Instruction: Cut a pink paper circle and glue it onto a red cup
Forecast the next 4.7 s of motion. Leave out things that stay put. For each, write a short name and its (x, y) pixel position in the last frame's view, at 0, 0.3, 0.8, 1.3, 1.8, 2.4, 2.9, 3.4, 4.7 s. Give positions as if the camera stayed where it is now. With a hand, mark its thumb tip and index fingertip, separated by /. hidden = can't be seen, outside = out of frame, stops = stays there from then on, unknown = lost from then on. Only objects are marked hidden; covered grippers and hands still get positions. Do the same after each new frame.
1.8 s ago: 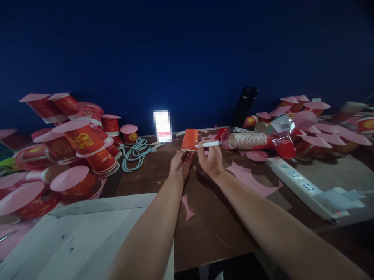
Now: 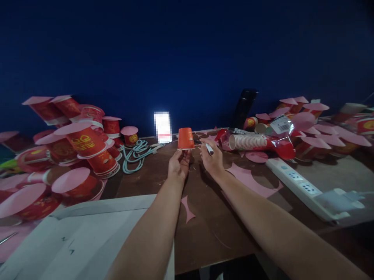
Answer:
red paper cup: (186, 138) (189, 138) (194, 139) (186, 139) (187, 139) (188, 140) stops
left hand: (182, 150)/(181, 149) (184, 149)/(183, 149) (192, 150)/(191, 149) (187, 150)/(187, 149) stops

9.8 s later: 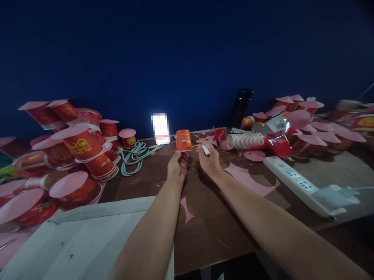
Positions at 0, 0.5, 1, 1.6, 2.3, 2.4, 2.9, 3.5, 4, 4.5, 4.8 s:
right hand: (199, 146)/(197, 143) (197, 148)/(199, 148) (201, 144)/(199, 139) (194, 150)/(193, 148) (193, 150)/(192, 149) (193, 150)/(192, 149) (195, 148)/(193, 148) stops

